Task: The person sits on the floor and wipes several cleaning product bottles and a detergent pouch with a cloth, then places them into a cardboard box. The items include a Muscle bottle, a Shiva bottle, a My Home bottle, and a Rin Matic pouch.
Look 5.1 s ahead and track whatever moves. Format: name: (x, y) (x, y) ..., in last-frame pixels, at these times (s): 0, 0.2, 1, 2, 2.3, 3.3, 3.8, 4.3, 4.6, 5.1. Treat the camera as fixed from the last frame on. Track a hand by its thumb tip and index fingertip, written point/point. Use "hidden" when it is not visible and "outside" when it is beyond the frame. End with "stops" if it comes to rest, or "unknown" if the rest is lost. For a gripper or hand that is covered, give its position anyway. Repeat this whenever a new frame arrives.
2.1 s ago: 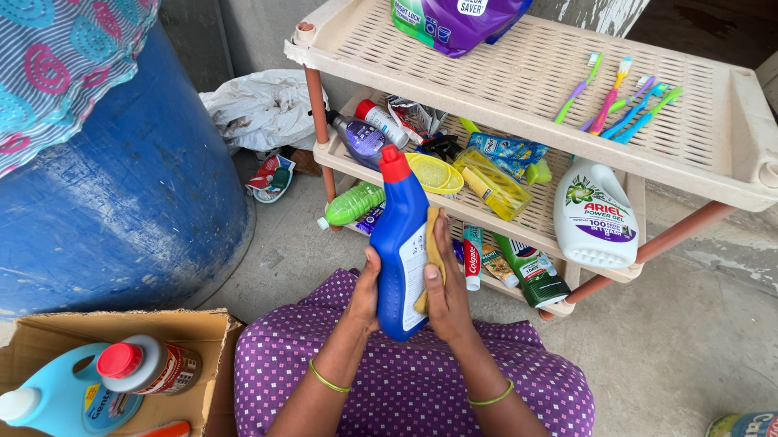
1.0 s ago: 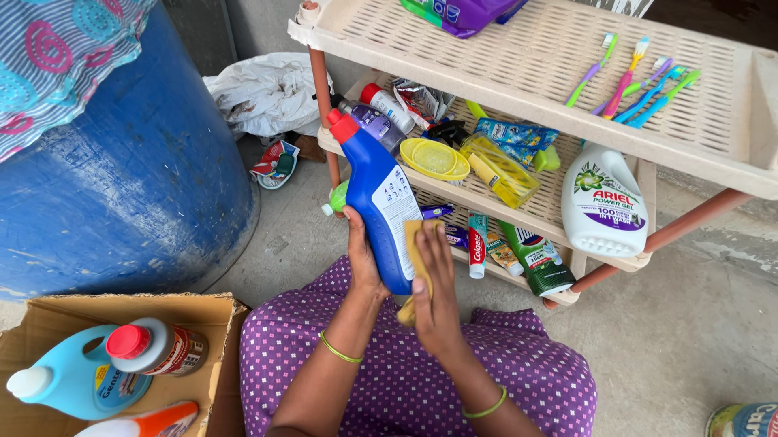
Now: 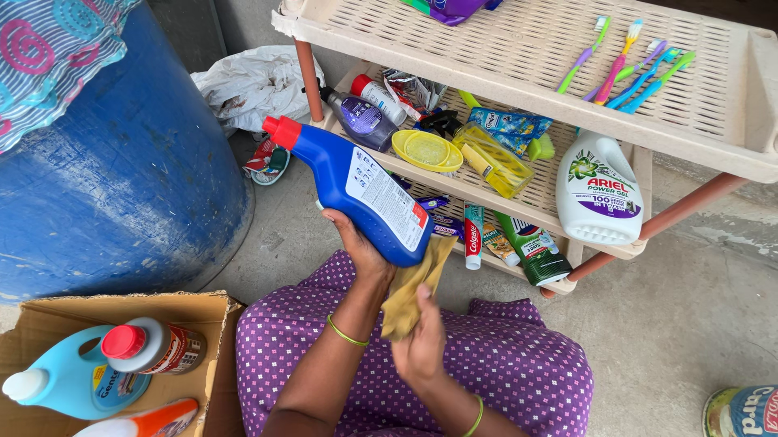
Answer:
blue My Home bottle with red cap: (362, 194) (356, 192) (387, 206) (402, 222) (408, 250) (365, 204) (377, 200) (400, 220) (427, 247) (440, 302)
mustard yellow cloth: (413, 289) (407, 299) (422, 275) (421, 257) (420, 188) (414, 290) (418, 291) (454, 270) (470, 222) (467, 237)
left hand: (323, 215)/(351, 181) (319, 214)/(349, 180) (357, 202)/(391, 197) (382, 223)/(392, 220) (397, 232)/(404, 228) (328, 209)/(364, 197) (345, 215)/(372, 203) (382, 237)/(381, 206) (426, 260)/(401, 227) (424, 277)/(436, 271)
right hand: (429, 290)/(412, 269) (420, 308)/(401, 288) (417, 271)/(437, 233) (409, 267)/(437, 226) (416, 206)/(435, 159) (462, 269)/(423, 250) (452, 261)/(428, 249) (475, 258)/(466, 248) (478, 235)/(480, 199) (461, 250)/(451, 203)

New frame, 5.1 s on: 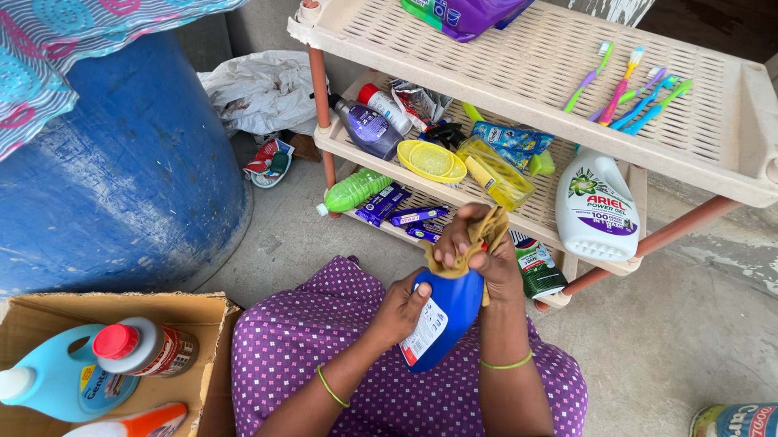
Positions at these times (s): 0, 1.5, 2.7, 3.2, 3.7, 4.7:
blue My Home bottle with red cap: (442, 310) (427, 287) (437, 302) (403, 238) (385, 233) (394, 216)
mustard yellow cloth: (475, 245) (463, 246) (454, 238) (426, 309) (434, 314) (425, 257)
left hand: (428, 284)/(438, 278) (425, 288)/(405, 261) (431, 288)/(426, 275) (381, 234)/(392, 230) (358, 233)/(375, 223) (382, 227)/(379, 220)
right hand: (469, 259)/(460, 211) (472, 277)/(454, 254) (476, 234)/(462, 221) (402, 310)/(442, 271) (431, 298)/(431, 269) (410, 285)/(414, 263)

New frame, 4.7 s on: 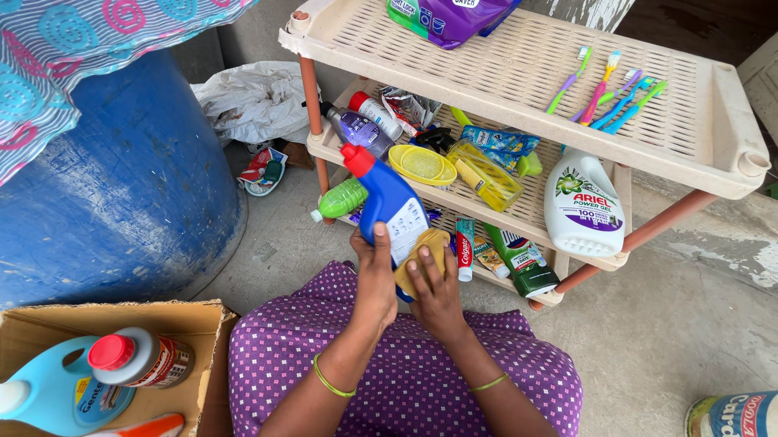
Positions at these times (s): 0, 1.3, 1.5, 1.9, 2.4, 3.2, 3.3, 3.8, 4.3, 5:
blue My Home bottle with red cap: (391, 216) (423, 282) (403, 194) (403, 226) (398, 228) (397, 232) (399, 232) (420, 236) (411, 234) (393, 230)
mustard yellow cloth: (422, 257) (425, 152) (413, 206) (426, 226) (430, 228) (449, 261) (493, 234) (691, 122) (674, 150) (674, 150)
left hand: (380, 227)/(376, 221) (401, 226)/(405, 204) (380, 219)/(393, 206) (384, 220)/(404, 229) (374, 220)/(397, 219) (360, 213)/(387, 213) (363, 215)/(389, 214) (387, 215)/(408, 214) (379, 217)/(402, 217) (372, 217)/(376, 207)
right hand: (407, 285)/(412, 262) (401, 212)/(411, 163) (387, 257)/(396, 215) (405, 269)/(419, 231) (411, 256)/(427, 223) (446, 289)/(432, 274) (486, 260)/(480, 247) (689, 119)/(692, 109) (440, 244)/(438, 190) (404, 248)/(406, 209)

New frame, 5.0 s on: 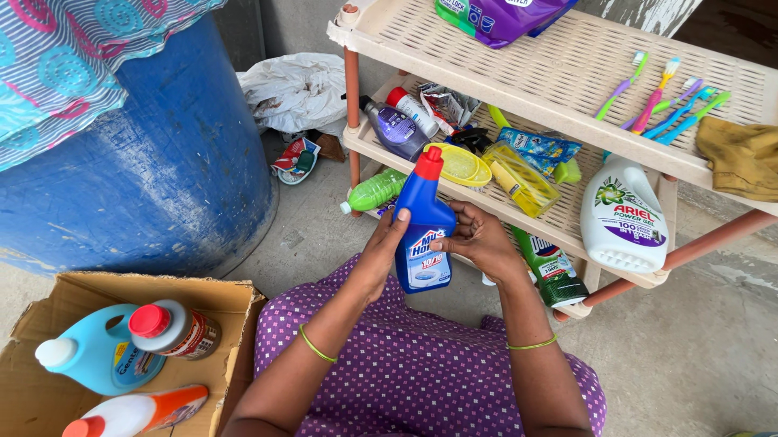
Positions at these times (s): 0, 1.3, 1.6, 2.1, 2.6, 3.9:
blue My Home bottle with red cap: (424, 228) outside outside outside outside hidden
left hand: (406, 213)/(408, 204) outside outside outside outside (360, 237)/(367, 205)
right hand: (434, 246)/(438, 208) outside/(72, 397) outside outside outside (424, 209)/(417, 176)

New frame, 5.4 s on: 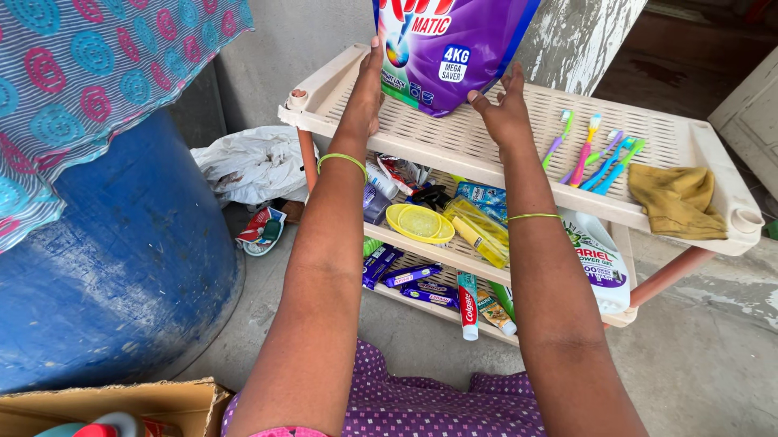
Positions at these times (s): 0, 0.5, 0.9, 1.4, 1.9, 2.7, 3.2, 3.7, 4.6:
Rin Matic detergent pouch: (447, 42) (448, 27) outside outside (453, 14) (454, 13) (440, 2) outside (418, 207)
left hand: (376, 42)/(376, 48) (387, 31)/(362, 40) (384, 28)/(374, 34) (406, 47)/(386, 40) (411, 61)/(374, 54) (413, 68)/(396, 46) (403, 60)/(388, 54) (386, 49)/(366, 57) (362, 259)/(366, 224)
right hand: (469, 96)/(519, 64) (459, 92)/(511, 56) (454, 93)/(512, 49) (458, 99)/(508, 58) (489, 84)/(523, 72) (455, 117)/(519, 67) (448, 113)/(496, 62) (455, 108)/(501, 59) (500, 292)/(524, 217)

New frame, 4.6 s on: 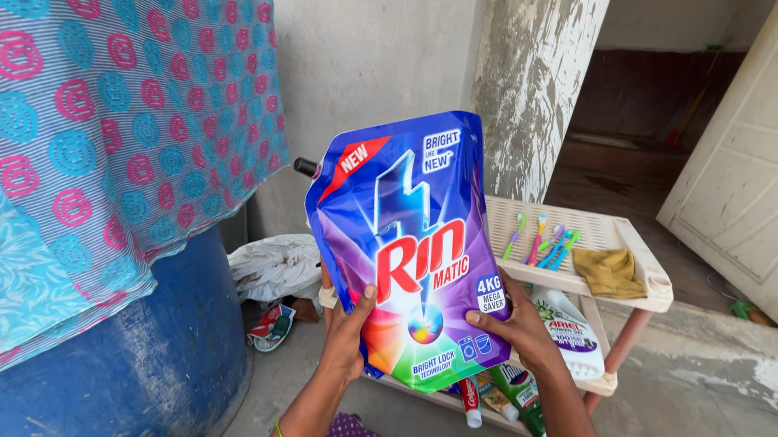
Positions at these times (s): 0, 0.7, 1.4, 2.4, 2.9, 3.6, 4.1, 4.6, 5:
mustard yellow cloth: (609, 272) (609, 272) (609, 272) (600, 276) (447, 308) (444, 239) (409, 239) (391, 242) (382, 232)
Rin Matic detergent pouch: (408, 251) (450, 355) (443, 389) (416, 358) (440, 315) (437, 307) (440, 313) (443, 310) (438, 306)
left hand: (371, 290)/(372, 273) (400, 386)/(423, 380) (385, 420)/(410, 418) (361, 394)/(377, 388) (391, 348)/(404, 340) (391, 336)/(405, 331) (388, 334)/(403, 329) (387, 329)/(399, 323) (382, 325)/(397, 318)
right hand: (469, 317)/(486, 270) (514, 425)/(526, 367) outside/(516, 383) (610, 295)/(613, 286) (445, 364)/(452, 340) (438, 269)/(436, 239) (414, 278)/(405, 247) (403, 282)/(384, 252) (396, 275)/(376, 245)

